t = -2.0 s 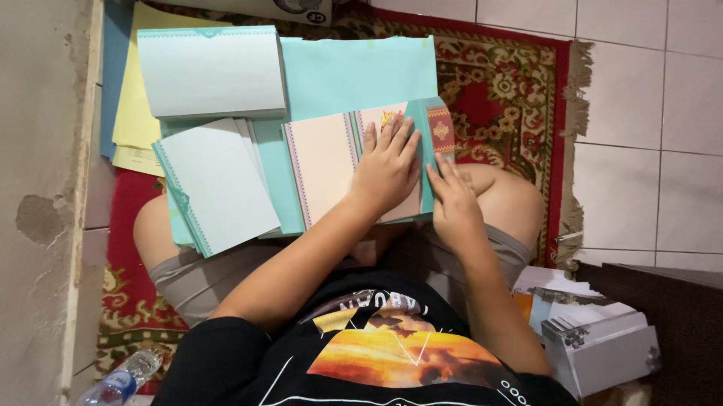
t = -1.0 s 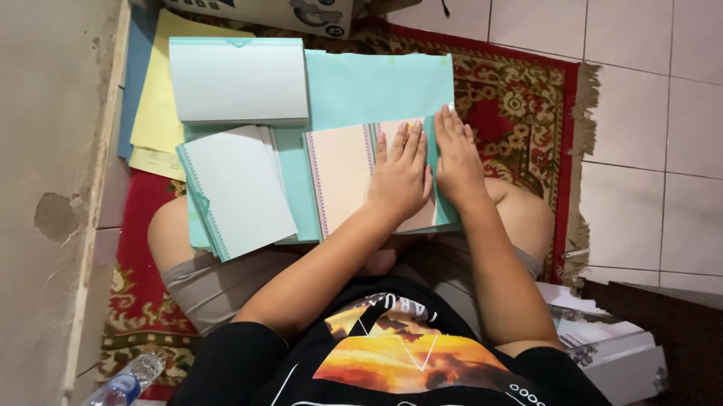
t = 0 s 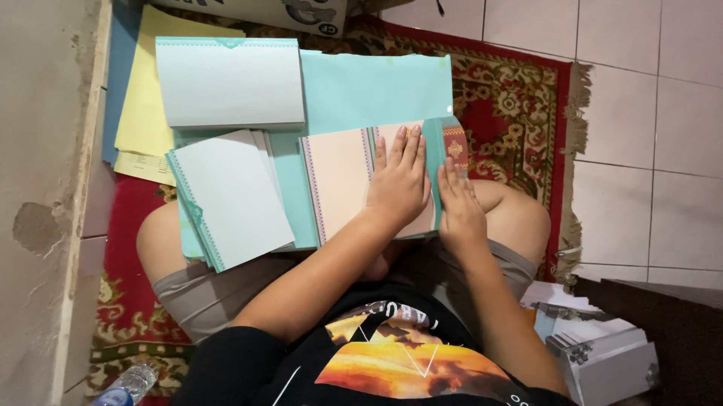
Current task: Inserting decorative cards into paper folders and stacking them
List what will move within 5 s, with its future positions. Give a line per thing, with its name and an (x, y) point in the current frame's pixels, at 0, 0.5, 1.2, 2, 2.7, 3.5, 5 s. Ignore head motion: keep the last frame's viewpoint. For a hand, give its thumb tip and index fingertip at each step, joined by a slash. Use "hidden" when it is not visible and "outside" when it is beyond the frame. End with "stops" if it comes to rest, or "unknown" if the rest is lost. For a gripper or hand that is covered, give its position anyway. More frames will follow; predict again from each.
decorative folding card with teal border: (371, 183) (372, 183) (372, 184) (378, 187) (405, 190) (400, 184) (394, 179)
left hand: (426, 173)/(424, 137) (425, 173)/(423, 138) (427, 172)/(424, 137) (430, 173)/(430, 139) (380, 194)/(352, 150) (410, 177)/(413, 140) (395, 162)/(373, 123)
right hand: (448, 210)/(439, 168) (446, 188)/(429, 148) (446, 192)/(430, 153) (440, 221)/(445, 204) (408, 260)/(407, 204) (411, 207)/(416, 171) (401, 163)/(407, 126)

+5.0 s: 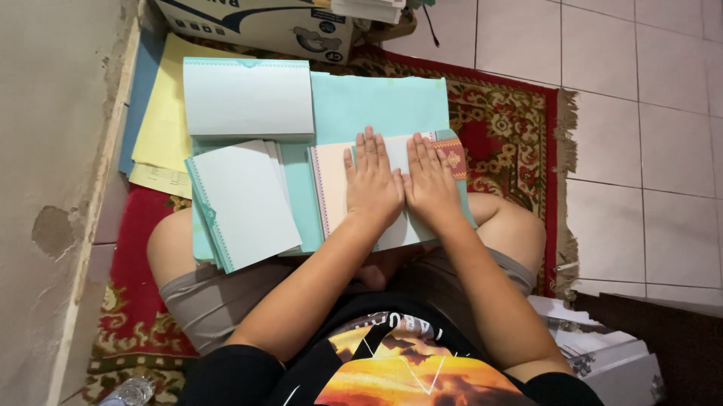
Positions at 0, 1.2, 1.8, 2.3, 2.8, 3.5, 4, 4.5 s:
decorative folding card with teal border: (398, 189) (393, 191) (395, 192) (398, 198) (262, 202) (246, 204) stops
decorative folding card with teal border: (334, 184) (334, 184) (334, 184) (334, 184) (334, 184) (334, 184) (389, 191) (387, 191)
left hand: (398, 173)/(378, 137) (392, 208)/(373, 175) (408, 257)/(390, 198) (381, 245)/(398, 229) (261, 263)/(266, 233) (297, 247)/(288, 216) (444, 211)/(455, 182) (437, 209)/(460, 168)
right hand: (404, 176)/(409, 142) (399, 179)/(410, 143) (396, 169)/(407, 137) (434, 213)/(436, 183) (293, 233)/(279, 196) (383, 230)/(381, 193) (453, 215)/(471, 196) (460, 223)/(462, 199)

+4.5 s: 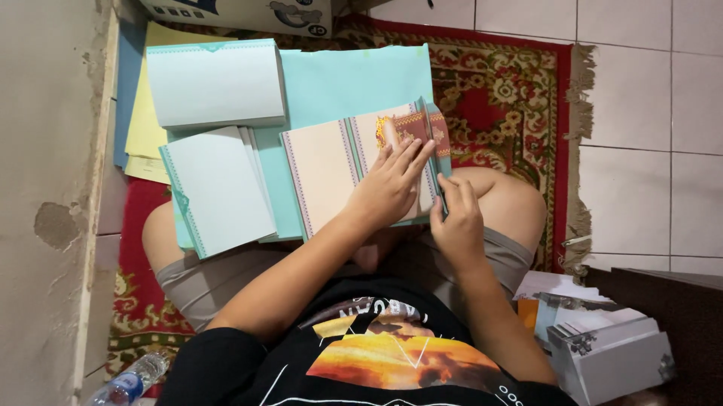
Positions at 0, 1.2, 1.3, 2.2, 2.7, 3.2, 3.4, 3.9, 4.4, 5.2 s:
decorative folding card with teal border: (364, 170) (360, 172) (361, 172) (359, 177) (352, 174) (347, 174) (344, 172) (344, 176) (346, 176) (352, 176)
left hand: (414, 187)/(432, 142) (411, 182)/(425, 144) (414, 182)/(426, 146) (411, 184)/(427, 150) (417, 172)/(416, 134) (412, 173)/(405, 130) (412, 174)/(406, 130) (410, 173)/(403, 128) (409, 173)/(403, 127) (406, 148)/(410, 111)
right hand: (437, 200)/(437, 175) (442, 196)/(450, 178) (440, 196)/(455, 175) (426, 203)/(428, 179) (442, 207)/(420, 183) (433, 177)/(415, 138) (439, 209)/(421, 165) (425, 168)/(413, 127) (423, 147)/(412, 107) (425, 149)/(407, 114)

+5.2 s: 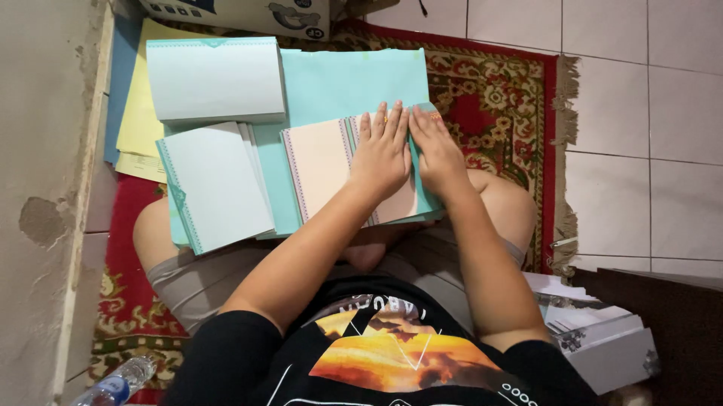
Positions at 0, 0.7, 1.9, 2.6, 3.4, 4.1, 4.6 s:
decorative folding card with teal border: (357, 173) (358, 172) (373, 169) stops
left hand: (407, 148)/(410, 113) (404, 153)/(400, 115) (343, 166)/(332, 133) (391, 157)/(388, 125) (384, 154)/(374, 118) (377, 154)/(346, 120) (374, 156)/(344, 120)
right hand: (424, 150)/(407, 116) (431, 215)/(437, 189) (379, 227)/(385, 187) (400, 171)/(397, 138) (395, 172)/(399, 136) (394, 184)/(402, 148) (383, 147)/(394, 113)

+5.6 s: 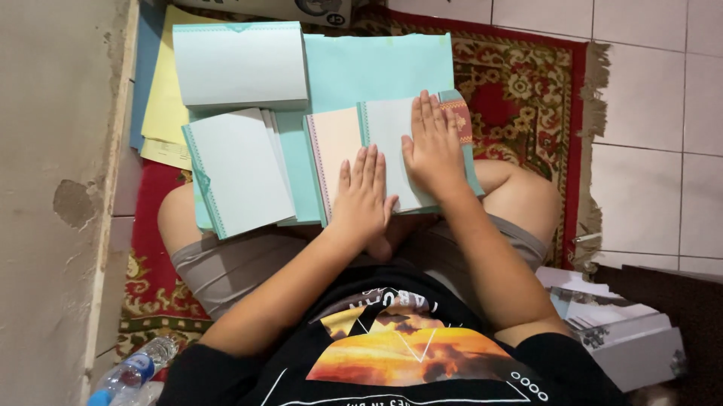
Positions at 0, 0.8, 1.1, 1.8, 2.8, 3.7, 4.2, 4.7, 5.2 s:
decorative folding card with teal border: (399, 156) (399, 155) (401, 159) (251, 184) stops
decorative folding card with teal border: (337, 144) (337, 144) (337, 144) (337, 144) (393, 165) (401, 161) (396, 163) (392, 163) (383, 162)
left hand: (398, 196)/(381, 157) (382, 124)/(369, 97) (381, 128)/(377, 110) (232, 192)/(182, 154) (420, 183)/(431, 152) (434, 152)/(457, 122) (425, 147)/(444, 118) (433, 151)/(437, 129) (445, 170)/(450, 136)
right hand: (403, 138)/(414, 101) (398, 123)/(406, 88) (416, 152)/(443, 107) (296, 192)/(305, 137) (466, 179)/(476, 161) (462, 191)/(460, 168) (459, 198)/(459, 169) (464, 198)/(463, 168) (451, 209)/(459, 172)

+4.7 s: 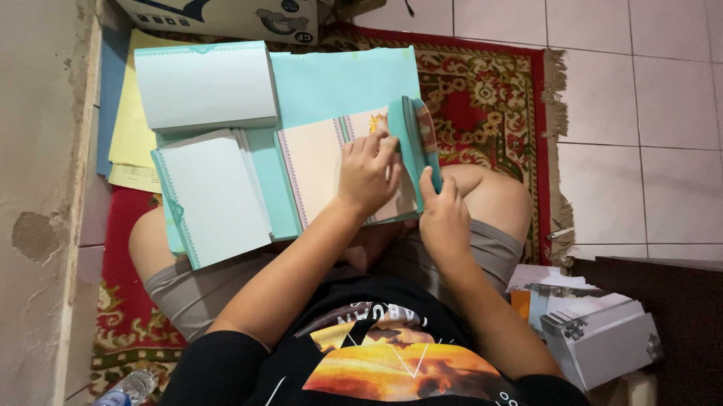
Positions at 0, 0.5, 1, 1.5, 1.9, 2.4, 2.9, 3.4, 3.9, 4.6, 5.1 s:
decorative folding card with teal border: (350, 170) (342, 170) (340, 170) (337, 167) (335, 169) (340, 170) (346, 173) (342, 177) (328, 180) (344, 175) (343, 172)
left hand: (397, 157)/(398, 136) (411, 174)/(412, 142) (405, 168)/(399, 127) (401, 167)/(396, 126) (400, 163)/(398, 124) (399, 161)/(399, 125) (415, 134)/(411, 103) (405, 186)/(412, 158) (368, 155)/(360, 145) (372, 158)/(373, 125) (363, 153)/(362, 119)
right hand: (432, 201)/(428, 172) (420, 213)/(424, 175) (413, 154)/(402, 117) (405, 148)/(398, 113) (419, 200)/(411, 164) (409, 163)/(403, 128) (418, 209)/(411, 175) (418, 183)/(434, 157) (382, 221)/(374, 193) (382, 223)/(375, 189) (373, 168)/(368, 132)

